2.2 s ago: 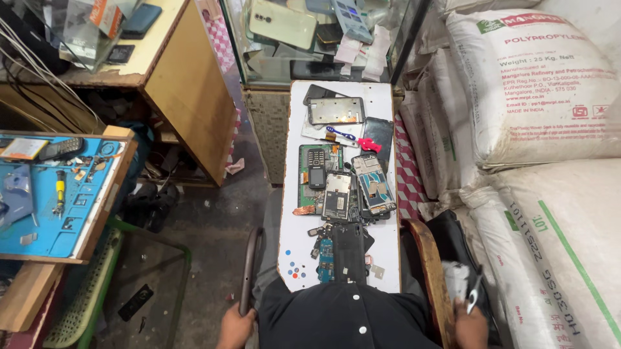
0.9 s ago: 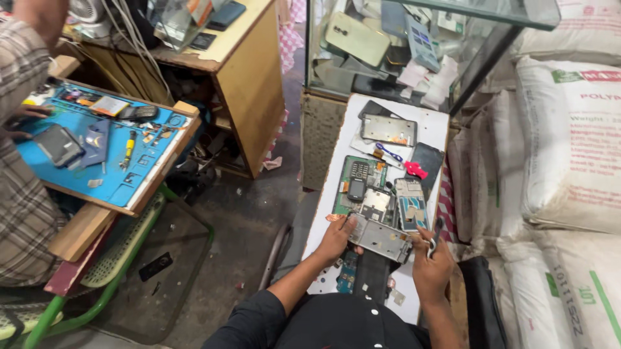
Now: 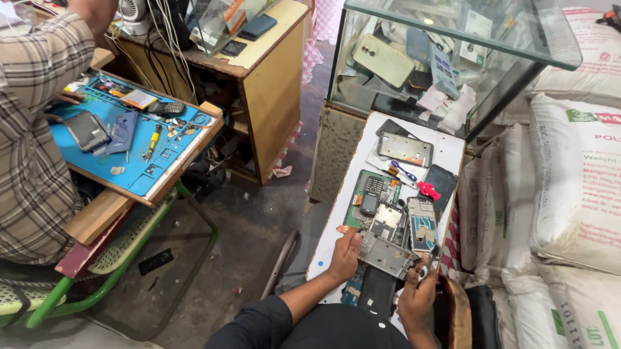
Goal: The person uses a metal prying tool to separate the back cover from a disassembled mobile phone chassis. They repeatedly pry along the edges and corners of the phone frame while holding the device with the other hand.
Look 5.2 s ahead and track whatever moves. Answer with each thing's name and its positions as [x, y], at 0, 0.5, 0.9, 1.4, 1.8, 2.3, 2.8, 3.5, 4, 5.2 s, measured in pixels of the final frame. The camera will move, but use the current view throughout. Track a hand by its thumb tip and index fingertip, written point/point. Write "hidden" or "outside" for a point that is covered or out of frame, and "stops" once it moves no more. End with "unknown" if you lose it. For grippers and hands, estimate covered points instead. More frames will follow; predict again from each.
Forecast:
gray metal phone chassis: [386, 256] [385, 250] [385, 251] [384, 253] [383, 246] [386, 238] [388, 238] [385, 239] [392, 238] [391, 251]
thin dark prying tool: [428, 266] [427, 248] [408, 262] [410, 259] [407, 260] [390, 255] [397, 248] [411, 253] [412, 257] [389, 258]
left hand: [358, 232]/[363, 229] [362, 232]/[367, 228] [359, 230]/[361, 218] [360, 232]/[363, 222] [356, 230]/[359, 222] [357, 226]/[362, 215] [364, 235]/[370, 223] [365, 232]/[371, 224] [362, 233]/[374, 221] [361, 237]/[381, 237]
right hand: [411, 269]/[424, 255] [421, 264]/[424, 250] [403, 264]/[409, 250] [405, 268]/[411, 254] [404, 274]/[411, 262] [393, 268]/[396, 267] [396, 266]/[398, 260] [407, 267]/[414, 257] [410, 272]/[416, 262] [396, 271]/[401, 260]

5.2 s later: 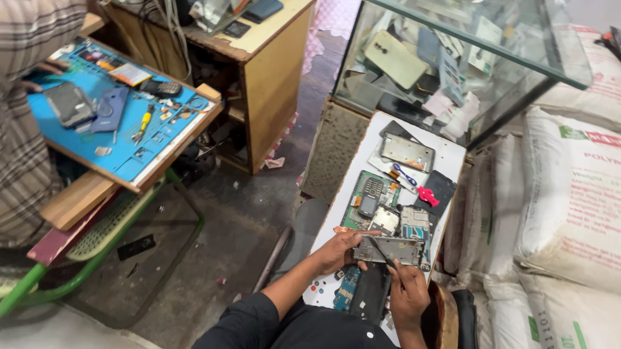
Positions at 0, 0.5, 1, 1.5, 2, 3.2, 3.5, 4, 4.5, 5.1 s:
thin dark prying tool: [385, 257] [404, 252] [380, 257] [383, 255] [385, 253] [388, 251] [388, 252] [397, 253] [391, 255] [389, 254]

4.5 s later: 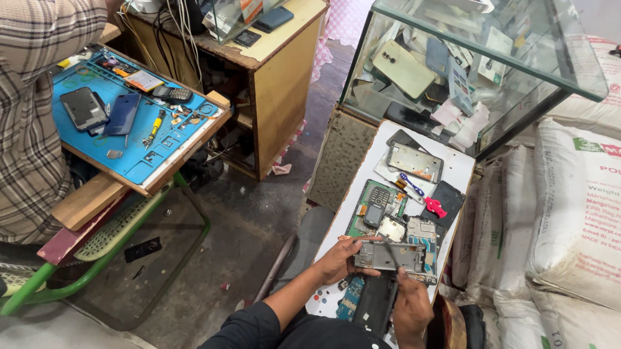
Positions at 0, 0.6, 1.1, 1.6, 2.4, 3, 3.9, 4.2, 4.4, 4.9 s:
thin dark prying tool: [396, 265] [394, 264] [406, 264] [410, 263] [399, 262] [388, 259] [378, 258] [385, 256] [391, 256] [397, 257]
right hand: [401, 282]/[403, 268] [400, 284]/[402, 269] [404, 283]/[407, 269] [407, 281]/[411, 267] [401, 280]/[406, 266] [395, 279]/[395, 265] [389, 278]/[387, 264] [393, 278]/[392, 263] [397, 280]/[395, 263] [398, 279]/[398, 262]

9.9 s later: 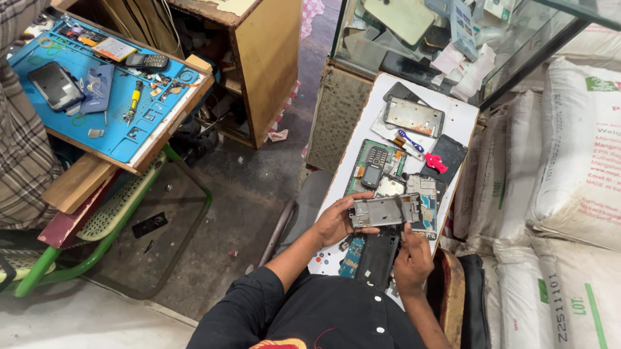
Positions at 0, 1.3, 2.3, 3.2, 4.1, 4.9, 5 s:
left hand: [352, 198]/[373, 195] [358, 208]/[365, 207] [354, 205]/[375, 199] stops

